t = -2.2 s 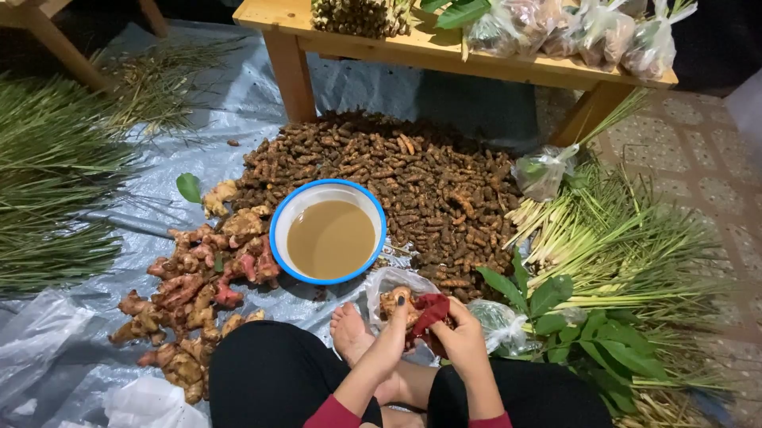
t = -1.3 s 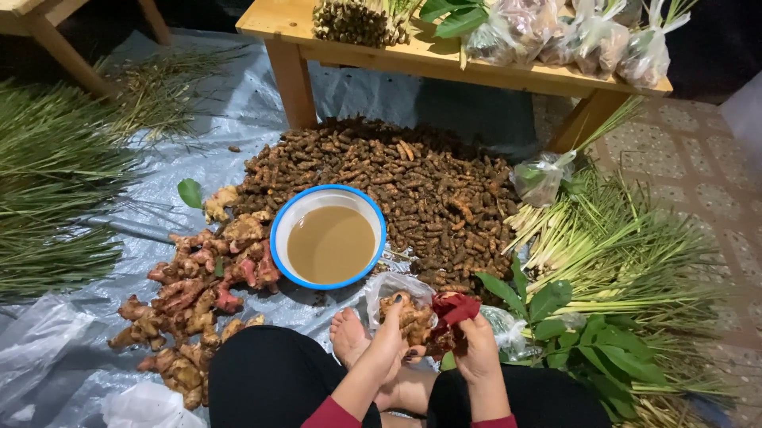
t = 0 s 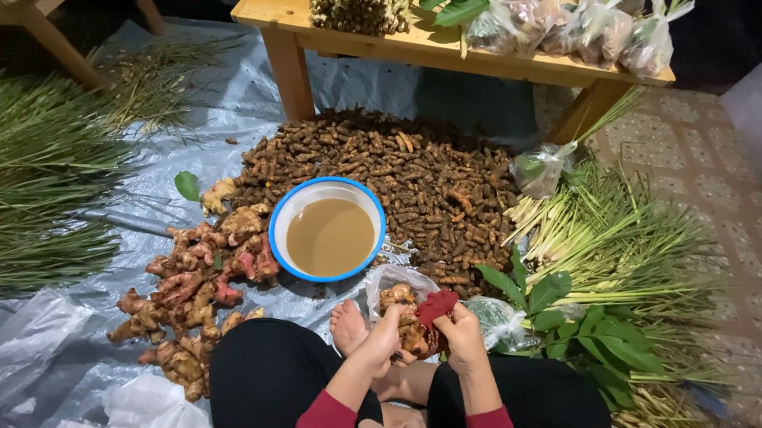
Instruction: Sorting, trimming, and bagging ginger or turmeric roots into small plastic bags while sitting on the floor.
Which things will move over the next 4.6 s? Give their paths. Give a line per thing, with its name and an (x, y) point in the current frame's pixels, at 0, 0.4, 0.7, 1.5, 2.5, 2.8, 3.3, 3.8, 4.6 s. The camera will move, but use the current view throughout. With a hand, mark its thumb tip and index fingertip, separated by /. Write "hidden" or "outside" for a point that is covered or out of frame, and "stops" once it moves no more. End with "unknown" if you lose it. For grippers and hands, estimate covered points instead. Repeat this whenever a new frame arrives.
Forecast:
knobby turmeric root: (414, 334) (416, 327) (414, 319) (418, 329) (428, 335) (422, 319) (417, 328) (417, 330) (423, 311)
red cloth rag: (436, 310) (446, 309) (458, 311) (438, 314) (446, 307) (456, 313) (430, 317) (431, 317) (459, 317)
left hand: (403, 306)/(422, 322) (398, 295)/(426, 319) (422, 334)/(429, 317) (419, 338)/(423, 334) (421, 343)/(416, 347) (420, 332)/(417, 325) (411, 335)/(420, 325) (412, 333)/(419, 329) (413, 320)/(420, 310)
right hand: (434, 315)/(429, 304) (446, 307)/(440, 299) (468, 305)/(460, 294) (434, 325)/(435, 302) (443, 309)/(436, 303) (466, 310)/(457, 297) (429, 323)/(426, 313) (435, 331)/(425, 314) (474, 304)/(455, 292)

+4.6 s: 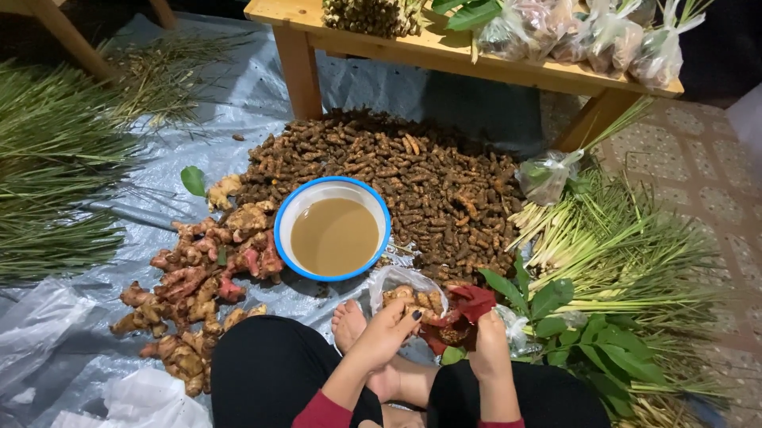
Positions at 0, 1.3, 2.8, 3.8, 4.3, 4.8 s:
knobby turmeric root: (425, 308) (420, 302) (422, 296) (418, 306) (420, 311) (414, 321)
red cloth rag: (461, 315) (442, 318) (449, 311) (440, 309) (437, 315) (433, 323)
left hand: (416, 317)/(423, 307) (406, 305)/(418, 289) (423, 313)/(423, 310) (402, 302)/(422, 311) (412, 315)/(423, 307) (404, 310)/(416, 323)
right hand: (476, 303)/(457, 291) (454, 313)/(444, 298) (460, 302)/(452, 292) (440, 318)/(437, 288) (435, 328)/(431, 294) (435, 331)/(426, 308)

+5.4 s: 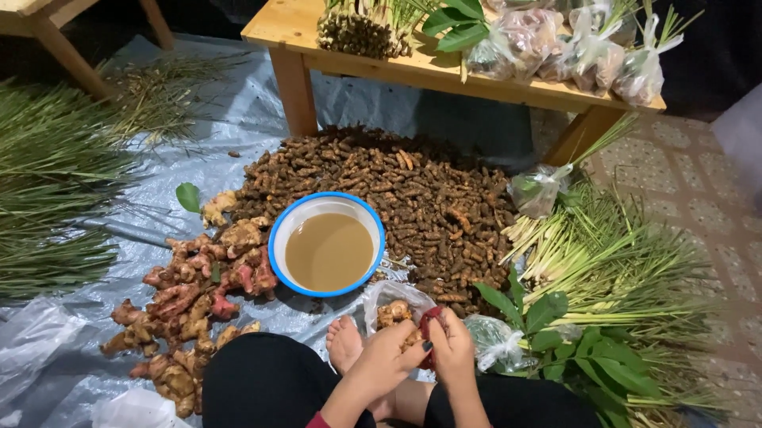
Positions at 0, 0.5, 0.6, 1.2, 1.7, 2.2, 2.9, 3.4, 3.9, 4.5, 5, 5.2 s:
red cloth rag: (430, 327) (461, 333) (459, 338) (431, 344) (443, 343) (434, 339) (423, 341) (438, 337) (433, 338) stops
left hand: (421, 349)/(412, 346) (405, 326)/(429, 329) (399, 321)/(426, 324) (405, 339)/(416, 334) (413, 346)/(422, 326) (413, 335)/(420, 335) (410, 334)/(408, 341) (404, 328)/(414, 320) (411, 331)/(411, 339) (407, 333)/(409, 339) (398, 325)/(409, 315) (401, 325)/(407, 317)
right hand: (433, 325)/(425, 321) (478, 313)/(470, 304) (476, 318)/(467, 310) (434, 329)/(428, 321) (452, 322)/(441, 314) (438, 340)/(430, 323) (427, 345)/(439, 346) (446, 331)/(436, 322) (434, 345)/(432, 345) (431, 343)/(438, 346) (434, 338)/(427, 326) (434, 341)/(426, 336)

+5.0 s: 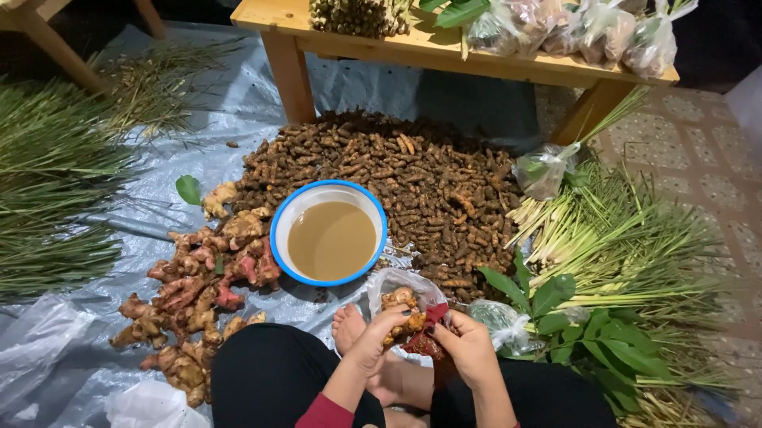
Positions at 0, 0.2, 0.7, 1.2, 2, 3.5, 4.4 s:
red cloth rag: (431, 333) (430, 329) (427, 332) (430, 329) (440, 332) (408, 338) (431, 330)
left hand: (400, 317)/(410, 307) (403, 318)/(408, 309) (404, 318)/(407, 324) (398, 314)/(413, 313) (393, 298)/(423, 301) (394, 302)/(416, 305) (394, 300)/(411, 302)
right hand: (436, 330)/(428, 318) (435, 333)/(428, 328) (435, 336)/(429, 328) (443, 331)/(433, 315) (452, 319)/(445, 307) (416, 334)/(410, 311) (440, 324)/(436, 311)

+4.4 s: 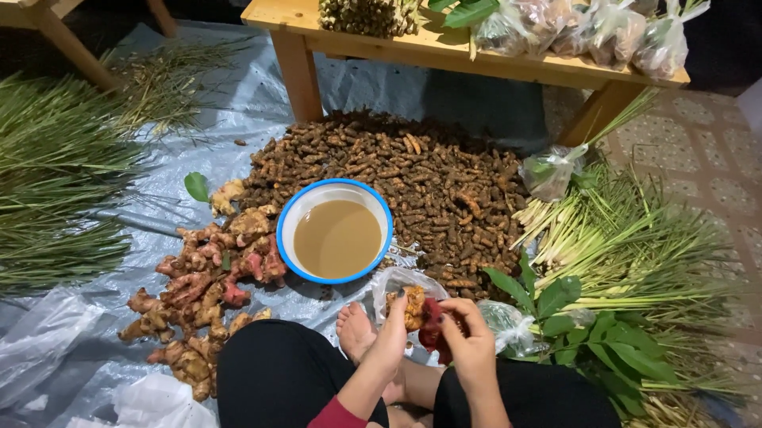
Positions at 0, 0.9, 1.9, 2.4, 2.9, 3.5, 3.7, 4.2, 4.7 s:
knobby turmeric root: (413, 309) (416, 299) (418, 301) (421, 301) (424, 306) (420, 301) (424, 304) (421, 301) (429, 311)
red cloth rag: (436, 328) (426, 315) (448, 323) (461, 322) (450, 332) (436, 341) (439, 325) (446, 330) (438, 341)
left hand: (399, 298)/(415, 301) (407, 292)/(417, 290) (399, 288)/(408, 291) (405, 291)/(421, 285) (412, 298)/(420, 284) (418, 304)/(418, 291) (424, 307)/(424, 293) (419, 305)/(414, 287) (434, 316)/(429, 298)
right hand: (445, 322)/(441, 309) (435, 325)/(426, 309) (463, 309)/(457, 295) (480, 312)/(478, 292) (462, 322)/(455, 312) (437, 317)/(434, 316) (446, 314)/(446, 322) (457, 310)/(448, 299) (448, 312)/(438, 308)

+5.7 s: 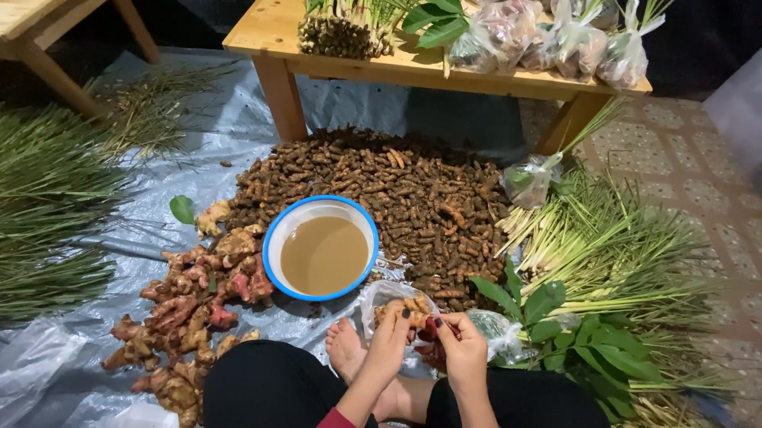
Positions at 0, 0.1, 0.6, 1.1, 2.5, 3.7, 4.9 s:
red cloth rag: (432, 341) (433, 343) (446, 341) (450, 339) (447, 341) (441, 336) (442, 343)
right hand: (440, 325)/(435, 321) (447, 321)/(441, 319) (462, 317)/(459, 316) (468, 316)/(461, 314) (467, 316)/(460, 307) (450, 317)/(445, 306) (458, 314)/(446, 310)

